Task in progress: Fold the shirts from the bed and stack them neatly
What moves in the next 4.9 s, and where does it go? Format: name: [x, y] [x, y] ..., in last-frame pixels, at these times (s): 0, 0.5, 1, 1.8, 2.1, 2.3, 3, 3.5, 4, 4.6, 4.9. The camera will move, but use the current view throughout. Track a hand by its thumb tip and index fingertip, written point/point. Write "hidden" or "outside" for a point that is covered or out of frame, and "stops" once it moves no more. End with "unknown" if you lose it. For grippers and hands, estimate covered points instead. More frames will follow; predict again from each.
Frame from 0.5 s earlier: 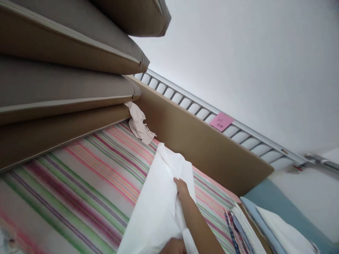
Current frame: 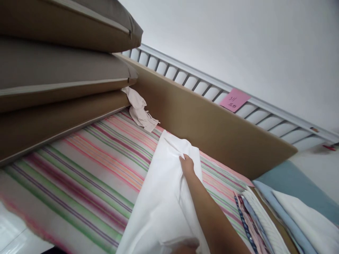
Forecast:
white shirt: [165, 198] [169, 205] [176, 253] outside outside outside outside outside [165, 247] [168, 241] [167, 249]
right hand: [180, 156]/[180, 155] [182, 164]/[184, 159] outside outside outside outside outside [180, 203]/[172, 204] [185, 215]/[190, 199] [194, 195]/[194, 198] [178, 203]/[180, 190]

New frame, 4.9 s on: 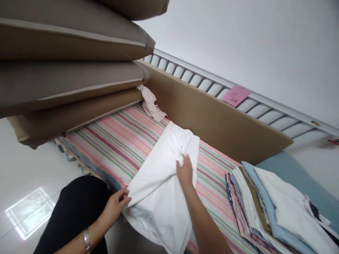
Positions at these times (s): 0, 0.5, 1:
white shirt: [165, 182] [166, 184] [166, 190]
left hand: [131, 197]/[129, 197] [126, 191]/[126, 193] [134, 215]/[134, 207]
right hand: [175, 163]/[177, 157] [196, 206]/[197, 200] [187, 239]/[180, 231]

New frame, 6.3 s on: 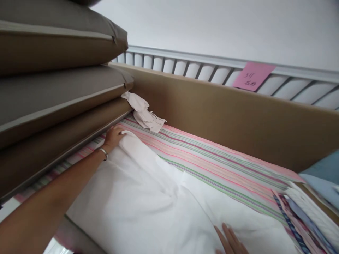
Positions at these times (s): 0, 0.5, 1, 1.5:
white shirt: [164, 205] [162, 207] [148, 195] [130, 189]
left hand: [125, 133]/[124, 132] [125, 151]/[128, 147] [121, 172]/[126, 165] [119, 169]/[122, 171]

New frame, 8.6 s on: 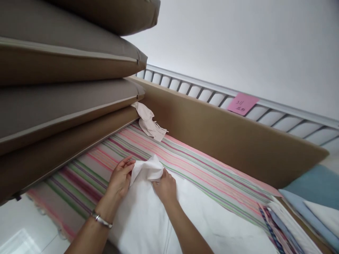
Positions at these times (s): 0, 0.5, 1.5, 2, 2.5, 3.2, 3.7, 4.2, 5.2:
white shirt: [185, 219] [184, 215] [185, 220] [188, 229] [192, 238] [185, 224] [181, 217] [182, 224] [186, 230]
left hand: [134, 164]/[131, 157] [143, 178]/[141, 163] [156, 203]/[162, 187] [165, 194]/[168, 188] [161, 206]/[161, 196] [146, 182]/[150, 175] [144, 170]/[145, 167] [157, 180]/[157, 186] [163, 196]/[168, 196]
right hand: [155, 180]/[159, 166] [184, 169]/[183, 165] [176, 172]/[178, 168] [174, 169]/[178, 169] [171, 207]/[173, 194] [177, 179]/[176, 174] [168, 165]/[167, 163] [169, 176]/[170, 174] [178, 182]/[177, 172]

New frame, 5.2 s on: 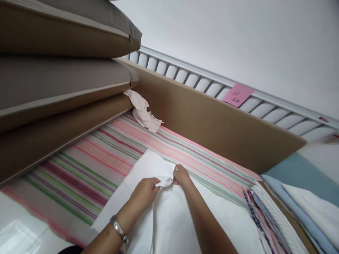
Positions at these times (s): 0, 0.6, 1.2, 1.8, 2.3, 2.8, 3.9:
white shirt: [180, 215] [181, 216] [183, 220] [197, 235] [192, 232] outside outside
left hand: [158, 187]/[164, 186] [158, 198]/[167, 196] [146, 181]/[148, 173] [114, 194]/[116, 182] [105, 213]/[103, 214] outside/[108, 244] outside
right hand: [173, 171]/[173, 162] [184, 167]/[178, 161] [157, 185]/[156, 174] outside unknown

